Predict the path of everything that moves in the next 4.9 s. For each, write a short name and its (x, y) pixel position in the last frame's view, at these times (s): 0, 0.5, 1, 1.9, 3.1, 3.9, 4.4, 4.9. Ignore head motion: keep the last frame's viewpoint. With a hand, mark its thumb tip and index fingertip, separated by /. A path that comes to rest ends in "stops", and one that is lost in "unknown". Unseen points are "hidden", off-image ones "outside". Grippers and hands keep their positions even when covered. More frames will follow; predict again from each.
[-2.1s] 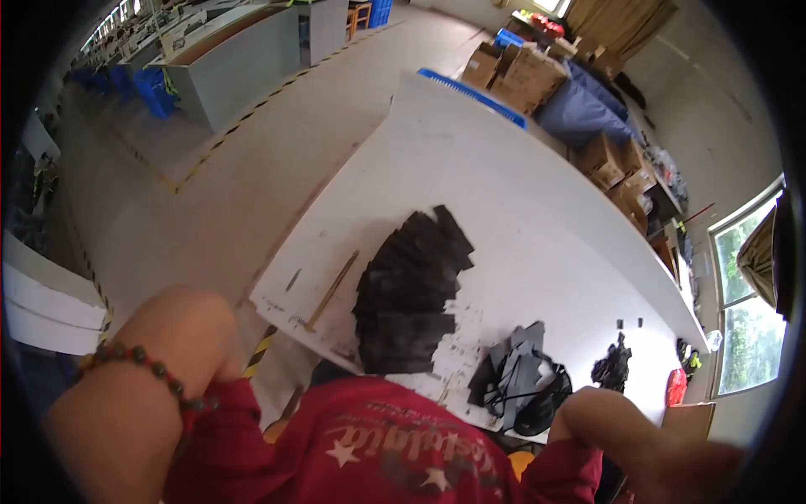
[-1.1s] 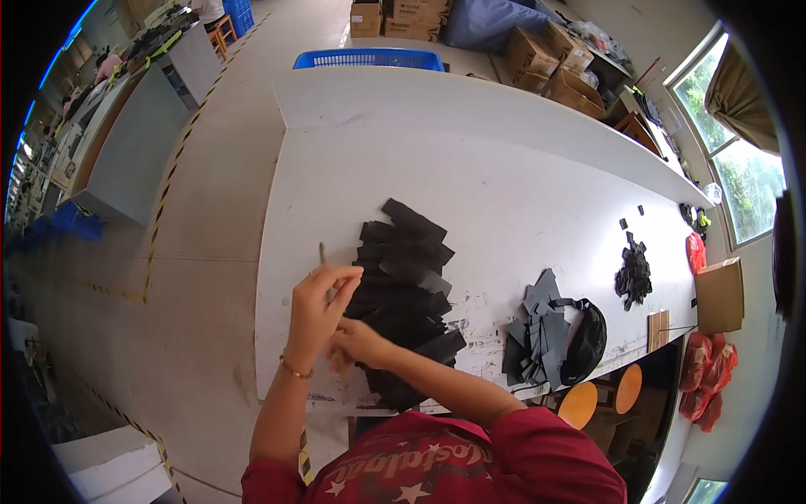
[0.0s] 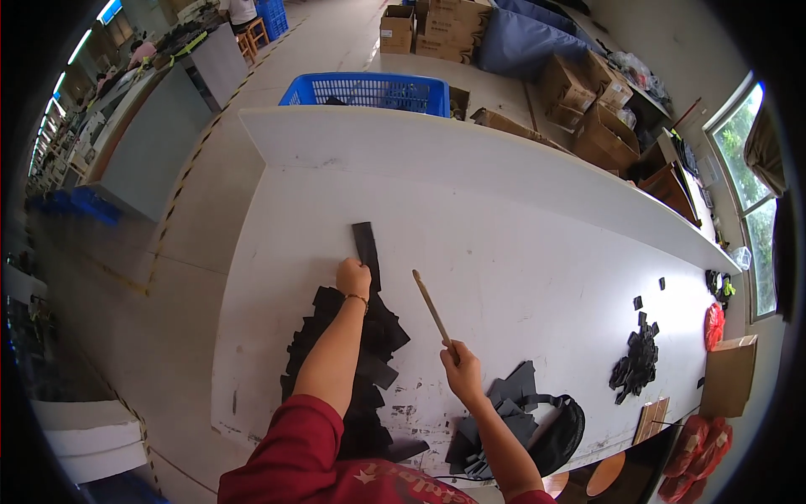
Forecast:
wooden hooked stick: (436, 316) (425, 329) (423, 320) (404, 380) (403, 454) (531, 292) (493, 330) (451, 361)
black fabric tube: (366, 253) (377, 248) (417, 308) (391, 345) (367, 377) (455, 355) (479, 303) (479, 303)
black fabric tube: hidden (395, 319) (395, 319) (395, 319) (395, 319) (395, 319) (401, 308) (414, 326)
left hand: (367, 263)/(360, 261) (382, 251)/(379, 251) (422, 328)/(417, 320) (393, 313)/(402, 321) (345, 308)/(355, 321) (444, 394)/(444, 411) (408, 335)/(409, 334) (427, 343)/(427, 339)
right hand: (449, 351)/(449, 345) (453, 379)/(452, 362) (431, 365)/(431, 347) (404, 414)/(402, 421) (422, 486)/(425, 488) (479, 324)/(472, 334) (501, 371)/(501, 363) (474, 391)/(475, 376)

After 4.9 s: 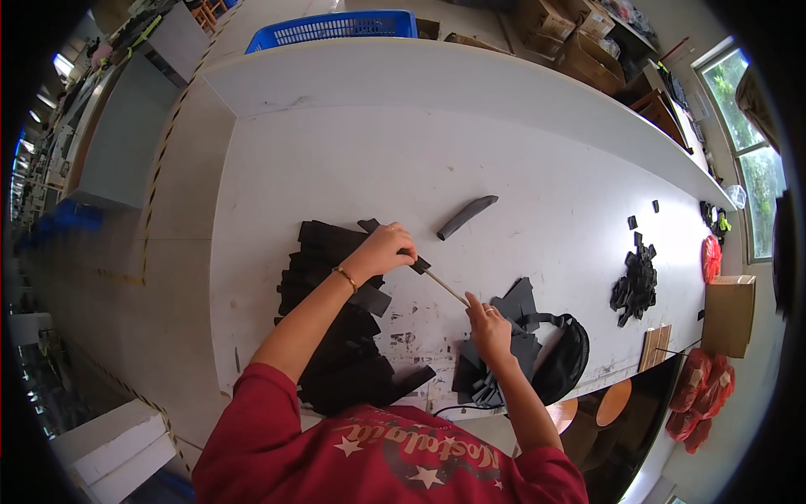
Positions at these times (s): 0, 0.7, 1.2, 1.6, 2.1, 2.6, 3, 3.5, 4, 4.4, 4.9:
wooden hooked stick: (441, 282) (394, 274) (404, 267) (402, 314) (408, 329) (476, 303) (501, 217) (475, 213) (434, 309) (411, 292) (392, 297)
black fabric tube: (395, 246) (387, 271) (397, 264) (394, 280) (406, 295) (407, 290) (443, 278) (467, 216) stops
black fabric tube: hidden hidden hidden hidden hidden hidden hidden hidden (365, 285) (405, 286) (382, 283)
left hand: (413, 265)/(412, 260) (380, 251)/(386, 251) (391, 246)/(397, 244) (385, 240)/(392, 246) (381, 262)/(397, 270) (362, 249)/(374, 260) (440, 303)/(440, 316) (384, 296)/(384, 291) (379, 285)/(387, 279) (402, 294)/(397, 265) (381, 269)/(390, 264)
right hand: (469, 312)/(467, 295) (407, 317)/(403, 312) (411, 313)/(406, 319) (408, 346)/(405, 356) (417, 362)/(414, 371) (425, 334)/(434, 325) (451, 261)/(450, 268) (487, 248)/(486, 247) (481, 337)/(477, 330) (431, 325)/(425, 305) (404, 333)/(406, 330)

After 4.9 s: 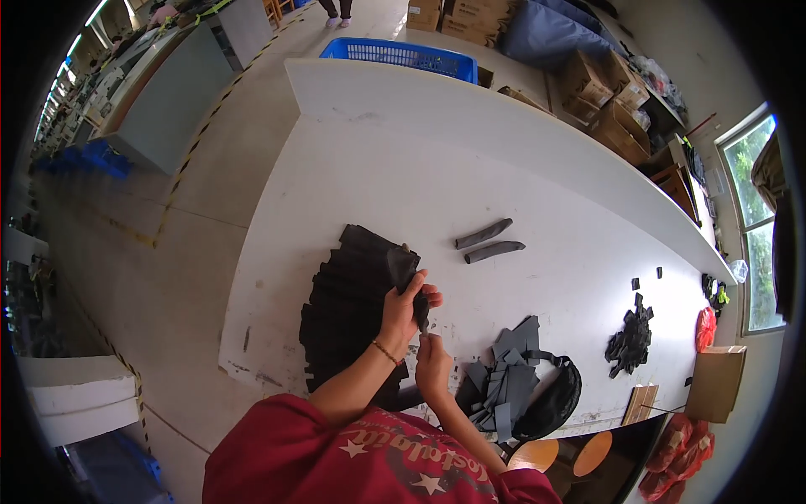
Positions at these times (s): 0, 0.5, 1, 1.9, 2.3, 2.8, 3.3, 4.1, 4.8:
wooden hooked stick: (419, 305) (434, 339) (424, 370) (567, 196) (469, 275) (450, 334) (444, 347) (435, 345) (426, 343)
black fabric tube: (414, 290) (423, 293) (393, 299) (489, 254) (457, 225) stops
black fabric tube: hidden hidden hidden hidden hidden (375, 325) (372, 328) (360, 325) (355, 321)
left hand: (419, 275)/(426, 274) (409, 264)/(431, 271) (374, 242)/(388, 253) (441, 337)/(436, 350) (396, 329)/(392, 326) (393, 327)/(391, 320) (406, 332)/(404, 328) (351, 323)/(355, 319) (366, 308)/(369, 307)
right hand: (424, 339)/(426, 337) (440, 381)/(437, 384) (446, 408)/(450, 412) (527, 220)/(519, 227) (500, 307)/(496, 302) (508, 351)/(498, 343) (494, 362)/(488, 355) (482, 364)/(480, 357) (472, 362)/(470, 355)

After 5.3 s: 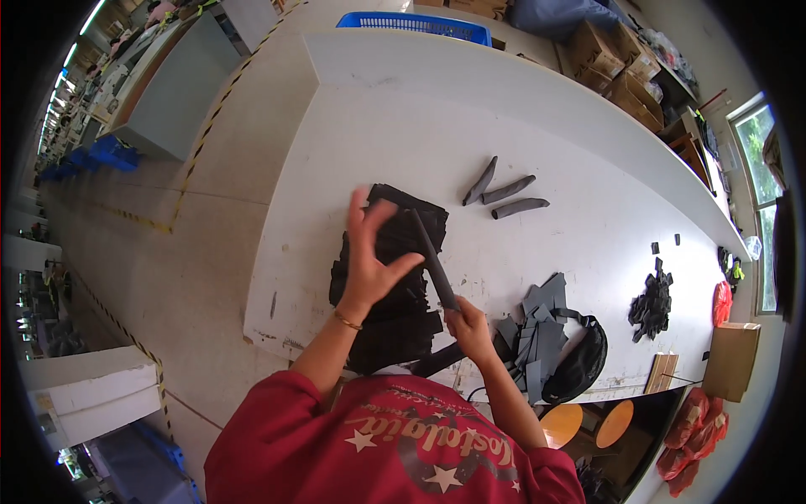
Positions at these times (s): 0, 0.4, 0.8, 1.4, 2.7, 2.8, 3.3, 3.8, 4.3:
wooden hooked stick: (436, 268) (411, 267) (418, 260) (432, 332) (537, 174) (579, 176) (538, 201) (554, 191) (540, 188)
black fabric tube: (435, 265) (412, 266) (418, 262) (413, 275) (492, 278) (503, 267) (487, 266) (502, 252) (529, 235)
left hand: (426, 258)/(422, 227) (414, 251)/(417, 243) (423, 250)/(426, 243) (398, 215)/(409, 219) (470, 328)/(468, 342) (465, 349)/(458, 362) (494, 237)/(492, 247) (502, 280)/(497, 288) (470, 182)/(465, 182)
right hand: (448, 312)/(443, 304) (429, 313)/(433, 298) (435, 307)/(439, 296) (451, 373)/(451, 380) (533, 219)/(531, 237) (545, 217)/(538, 235) (511, 245)/(509, 239) (526, 218)/(524, 223) (515, 209)/(515, 210)

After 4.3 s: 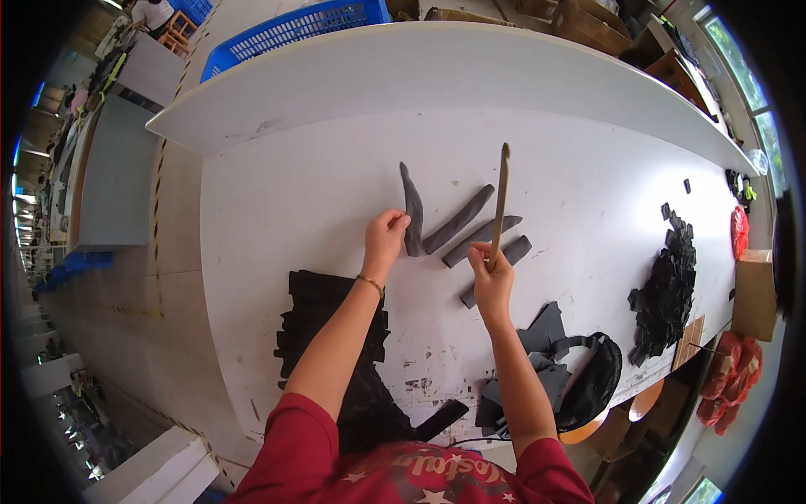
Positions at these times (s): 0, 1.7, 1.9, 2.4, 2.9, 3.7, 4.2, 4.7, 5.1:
wooden hooked stick: (500, 207) (459, 233) (449, 231) (562, 211) (460, 304) (411, 397) (374, 395) (355, 385) (380, 418)
black fabric tube: (412, 209) (422, 311) (419, 299) (475, 277) (471, 224) stops
black fabric tube: hidden hidden hidden hidden hidden (333, 396) (371, 394) (353, 393) (362, 408)
left hand: (405, 220)/(400, 221) (395, 270)/(412, 278) (409, 272)/(420, 286) (447, 358)/(443, 371) (327, 380)/(322, 376) (340, 398)/(334, 392) (338, 424)/(308, 402) (340, 387)/(348, 376) (331, 369)/(344, 363)
right hand: (469, 249)/(472, 247) (436, 294)/(430, 297) (434, 289)/(435, 295) (520, 238)/(509, 244) (495, 340)/(490, 336) (470, 405)/(467, 398) (413, 423)/(404, 413) (389, 422)/(386, 409) (399, 439)/(402, 435)

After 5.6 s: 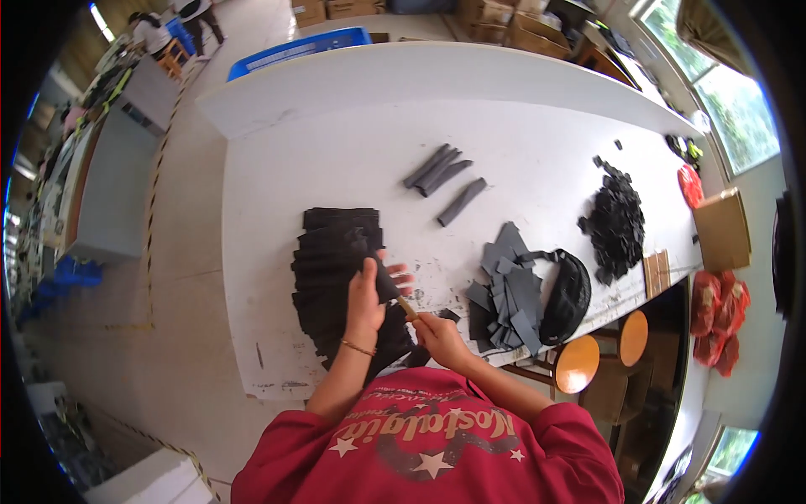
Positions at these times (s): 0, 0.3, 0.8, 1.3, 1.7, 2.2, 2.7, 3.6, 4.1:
wooden hooked stick: (401, 300) (387, 314) (381, 326) (371, 336) (410, 322) (385, 300) (396, 301) (406, 243) (443, 166)
black fabric tube: (384, 280) (354, 270) (332, 262) (329, 270) (362, 255) (355, 258) (369, 257) (392, 270) (413, 250)
black waist bag: (565, 297) (565, 297) (569, 298) (551, 300) (545, 297) stops
left hand: (363, 258)/(384, 256) (341, 250)/(355, 261) (320, 237)/(333, 248) (321, 249)/(333, 258) (352, 232)/(367, 242) (335, 223)/(355, 226) (332, 232)/(350, 241) (335, 230)/(345, 242) (418, 281)/(425, 297)
right hand: (416, 325)/(411, 325) (412, 344)/(408, 343) (547, 274)/(559, 270) (559, 277)/(570, 271) (551, 268)/(567, 260) (407, 323)/(410, 327) (421, 335)/(426, 337) (404, 289)/(403, 280) (418, 224)/(425, 230)

